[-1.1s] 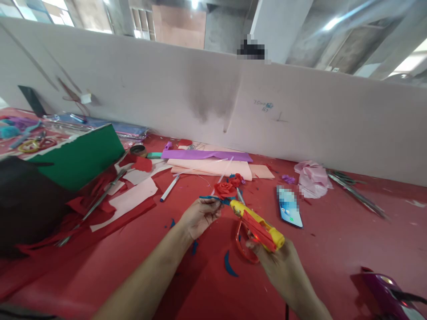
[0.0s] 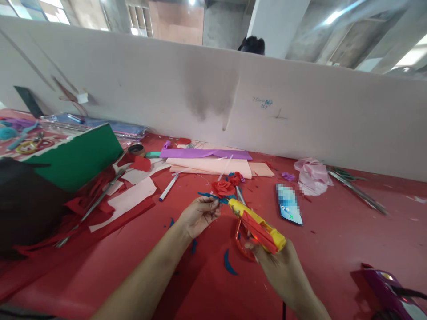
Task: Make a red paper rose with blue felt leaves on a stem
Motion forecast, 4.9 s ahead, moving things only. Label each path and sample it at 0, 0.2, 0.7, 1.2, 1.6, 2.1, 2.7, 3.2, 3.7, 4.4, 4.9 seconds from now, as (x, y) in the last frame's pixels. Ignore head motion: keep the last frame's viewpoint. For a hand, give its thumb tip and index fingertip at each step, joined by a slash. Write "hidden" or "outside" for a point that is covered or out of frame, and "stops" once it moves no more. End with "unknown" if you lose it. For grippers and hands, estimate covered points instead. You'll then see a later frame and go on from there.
red paper rose with blue leaves: (222, 190) (221, 189) (219, 188) (223, 189) (231, 196) (232, 198) (228, 196) (232, 200) (226, 195) (227, 199) (225, 203)
yellow hot glue gun: (257, 227) (271, 229) (298, 260) stops
left hand: (219, 203)/(215, 202) (218, 201)/(213, 200) (216, 199)/(213, 193) (222, 201)/(218, 194) (226, 204)/(224, 201) (227, 208)/(222, 201) (225, 210)/(222, 201) (226, 209)/(222, 203) (225, 208)/(221, 201) (222, 202)/(221, 197) (220, 203)/(217, 201)
right hand: (245, 236)/(246, 237) (261, 241)/(262, 234) (306, 263)/(299, 252) (219, 205)/(221, 194) (225, 204)/(226, 197) (224, 209)/(228, 197) (223, 211)/(229, 192) (225, 210)/(229, 197) (229, 206)/(230, 198) (230, 206)/(232, 199) (229, 209)/(230, 202)

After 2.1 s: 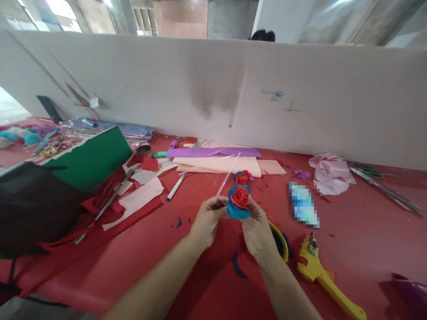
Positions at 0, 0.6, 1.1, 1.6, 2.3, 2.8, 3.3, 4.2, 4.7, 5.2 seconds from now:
red paper rose with blue leaves: (240, 199) (236, 197) (240, 201) (234, 196) (234, 200) (233, 204) (232, 204) (229, 194) (232, 196) (240, 200)
left hand: (235, 210)/(230, 202) (232, 212)/(229, 202) (234, 211)/(230, 205) (232, 210)/(228, 202) (230, 203)/(228, 198) (228, 204)/(224, 202) (230, 206)/(226, 203) (228, 204)/(225, 200) (229, 204)/(228, 200) (230, 208)/(233, 201)
right hand: (231, 210)/(236, 198) (230, 213)/(237, 193) (232, 212)/(237, 198) (237, 207)/(238, 199) (238, 207)/(240, 200) (237, 210)/(238, 203) (238, 210)/(238, 208) (235, 207)/(236, 204) (239, 207)/(238, 206) (239, 209)/(240, 204)

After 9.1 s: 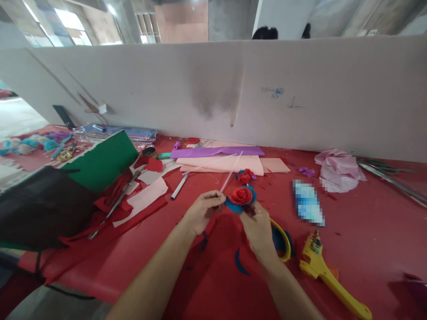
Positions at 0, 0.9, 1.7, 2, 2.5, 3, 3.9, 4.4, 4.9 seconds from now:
red paper rose with blue leaves: (241, 197) (228, 186) (228, 183) (238, 184) (239, 185) (241, 186) (240, 186) (230, 183) (232, 183)
yellow hot glue gun: (318, 266) (318, 266) (323, 268) (326, 269) (256, 238) (251, 233) (248, 238) (327, 268) (333, 272)
left hand: (225, 196)/(223, 202) (232, 202)/(232, 195) (224, 195)/(221, 198) (227, 200)/(228, 200) (231, 202)/(231, 203) (234, 204)/(232, 205) (231, 203)/(231, 205) (226, 198)/(225, 198) (228, 198)/(227, 197)
right hand: (234, 205)/(235, 197) (236, 208)/(239, 208) unknown

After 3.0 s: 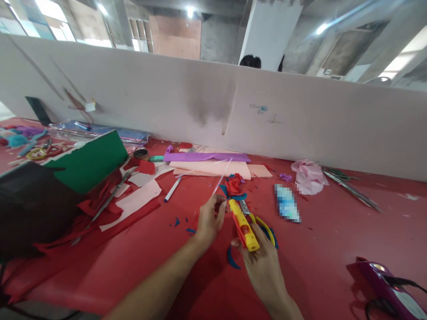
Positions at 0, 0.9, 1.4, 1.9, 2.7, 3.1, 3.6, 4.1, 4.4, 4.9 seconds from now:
red paper rose with blue leaves: (234, 187) (233, 187) (224, 185) (226, 184) (227, 186) (228, 187) (231, 189) (232, 189) (232, 189) (224, 184)
yellow hot glue gun: (244, 227) (243, 230) (303, 255) (308, 258) (308, 253) stops
left hand: (228, 203)/(226, 204) (225, 202)/(225, 204) (221, 197)/(219, 198) (223, 198)/(221, 197) (224, 200)/(224, 203) (223, 202)/(224, 203) (225, 202)/(226, 205) (229, 203)/(230, 203) (229, 204)/(230, 205) (225, 199)/(225, 200)
right hand: (241, 236)/(239, 230) (237, 239)/(239, 234) (311, 263)/(307, 255) (311, 261)/(308, 254) (227, 199)/(232, 197) (227, 200)/(232, 199) (233, 199)/(234, 198) (234, 199)/(241, 191) (234, 199)/(243, 190) (257, 196)/(254, 213)

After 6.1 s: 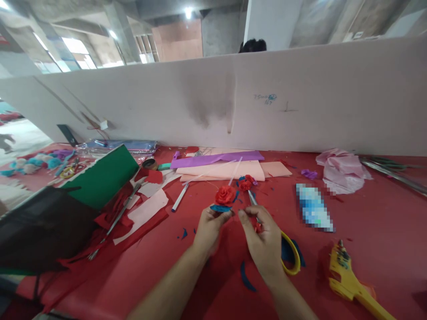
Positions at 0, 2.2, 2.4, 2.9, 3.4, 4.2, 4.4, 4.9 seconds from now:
red paper rose with blue leaves: (225, 197) (233, 196) (236, 199) (236, 207) (211, 187) (230, 190) stops
left hand: (234, 212)/(232, 211) (234, 213)/(233, 214) (235, 213)/(236, 209) (234, 213)/(235, 207) (220, 201)/(217, 203) (231, 208)/(231, 208) (233, 209)/(234, 209) (231, 206)/(230, 208)
right hand: (241, 213)/(243, 215) (251, 207)/(247, 219) (232, 214)/(236, 205) (233, 217)/(238, 198) (241, 212)/(238, 220) (238, 212)/(238, 208) (239, 211)/(239, 211) (240, 212)/(240, 216)

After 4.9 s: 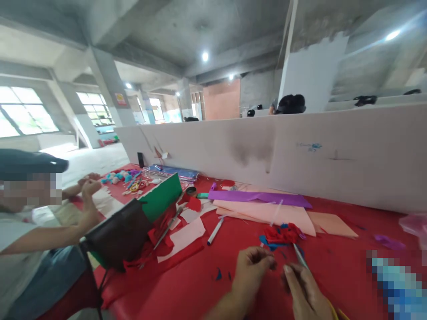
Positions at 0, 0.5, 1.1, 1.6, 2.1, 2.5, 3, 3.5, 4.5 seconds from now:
red paper rose with blue leaves: (275, 236) (280, 241) (274, 236) (287, 250) (287, 251) (285, 267) (286, 264) (287, 264) (278, 265)
left hand: (277, 257)/(274, 259) (278, 262)/(276, 263) (274, 260)/(274, 257) (287, 274)/(287, 274) (283, 272)/(284, 272) (280, 271)/(281, 266) (265, 252)/(269, 262) (282, 270)/(286, 273) (271, 267)/(280, 270)

